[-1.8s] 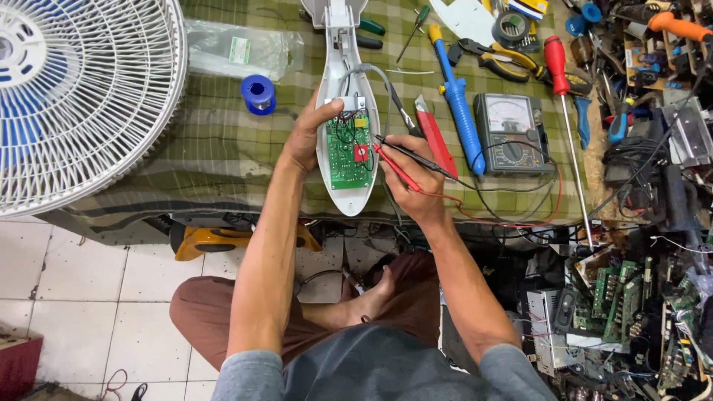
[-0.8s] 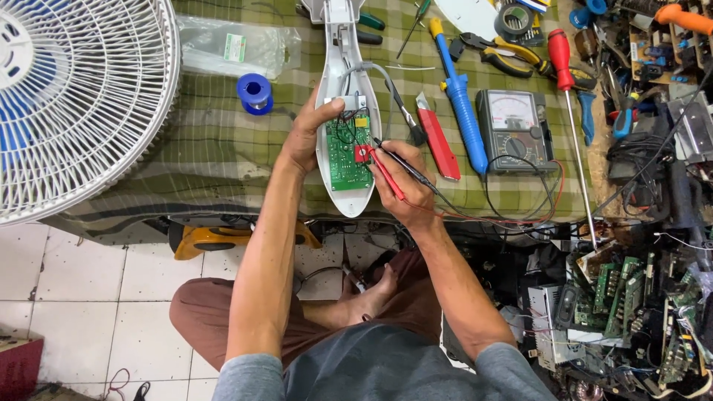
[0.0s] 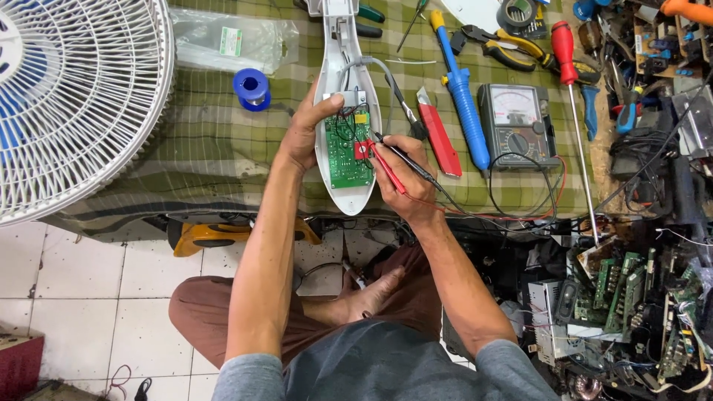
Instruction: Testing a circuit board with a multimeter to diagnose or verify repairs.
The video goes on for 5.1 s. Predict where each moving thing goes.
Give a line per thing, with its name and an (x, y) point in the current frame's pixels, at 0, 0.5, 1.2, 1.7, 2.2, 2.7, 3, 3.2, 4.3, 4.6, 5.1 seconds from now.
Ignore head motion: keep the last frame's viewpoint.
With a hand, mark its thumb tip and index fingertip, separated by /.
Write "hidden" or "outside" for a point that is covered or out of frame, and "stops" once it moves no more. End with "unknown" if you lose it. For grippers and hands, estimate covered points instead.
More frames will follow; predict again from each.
red and black multimeter probes: (400, 166) (401, 164) (403, 165) (403, 167) (403, 166) (404, 163) (400, 163) (399, 163) (418, 174) (408, 194) (409, 184)
left hand: (346, 101)/(335, 62) (346, 101)/(335, 63) (347, 100)/(337, 63) (343, 103)/(341, 73) (325, 79)/(351, 82) (327, 78)/(351, 83) (327, 77)/(350, 80) (327, 77)/(349, 80) (322, 81)/(352, 89) (322, 80)/(353, 86) (323, 80)/(350, 82)
right hand: (372, 156)/(375, 145) (373, 156)/(375, 145) (373, 154)/(376, 145) (378, 155)/(380, 145) (375, 155)/(378, 147) (375, 155)/(379, 147) (373, 154)/(377, 145) (371, 153)/(376, 144) (392, 166)/(394, 156) (385, 187)/(388, 176) (385, 177)/(386, 166)

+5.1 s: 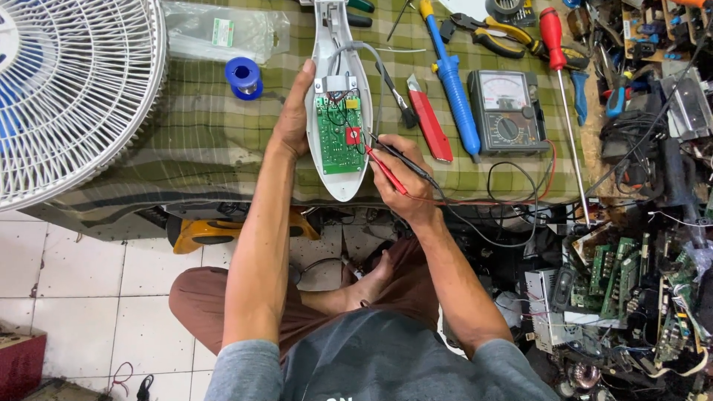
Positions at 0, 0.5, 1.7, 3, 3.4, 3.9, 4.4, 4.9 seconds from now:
red and black multimeter probes: (398, 166) (401, 162) (399, 160) (389, 187) (389, 184) (391, 183) stops
right hand: (373, 161)/(374, 149) (376, 159)/(376, 150) (374, 158)/(374, 148) (365, 183)/(367, 170) (365, 181)/(367, 167) (367, 179)/(368, 165) (368, 177)/(369, 164) (372, 176)/(372, 167)

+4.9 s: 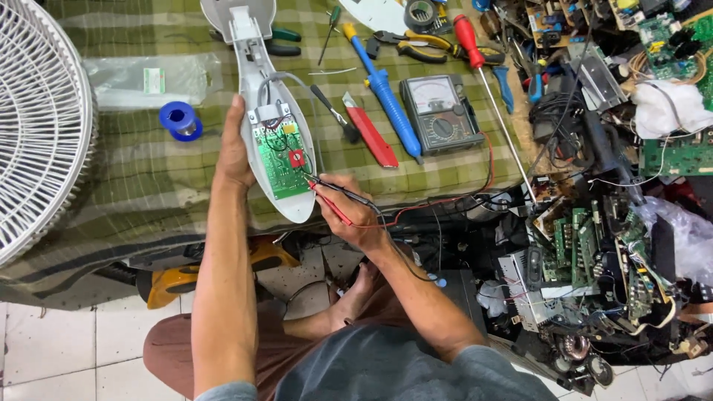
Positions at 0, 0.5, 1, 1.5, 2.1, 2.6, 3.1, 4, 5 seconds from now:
red and black multimeter probes: (340, 199) (338, 200) (340, 194) (341, 195) (340, 196) (338, 186) (338, 186) (371, 159) (370, 222)
left hand: (240, 101)/(274, 96) (239, 98)/(272, 102) (238, 100)/(270, 100) (238, 100)/(268, 96) (235, 102)/(272, 98) (239, 89)/(281, 86) (236, 91)/(277, 91) (231, 96)/(276, 97) (240, 74)/(277, 70)
right hand: (317, 197)/(314, 188) (318, 196)/(315, 185) (319, 195)/(316, 184) (318, 193)/(315, 184) (317, 193)/(316, 183) (313, 184)/(313, 175) (313, 185)/(313, 176) (346, 158)/(343, 156) (354, 233)/(355, 245)

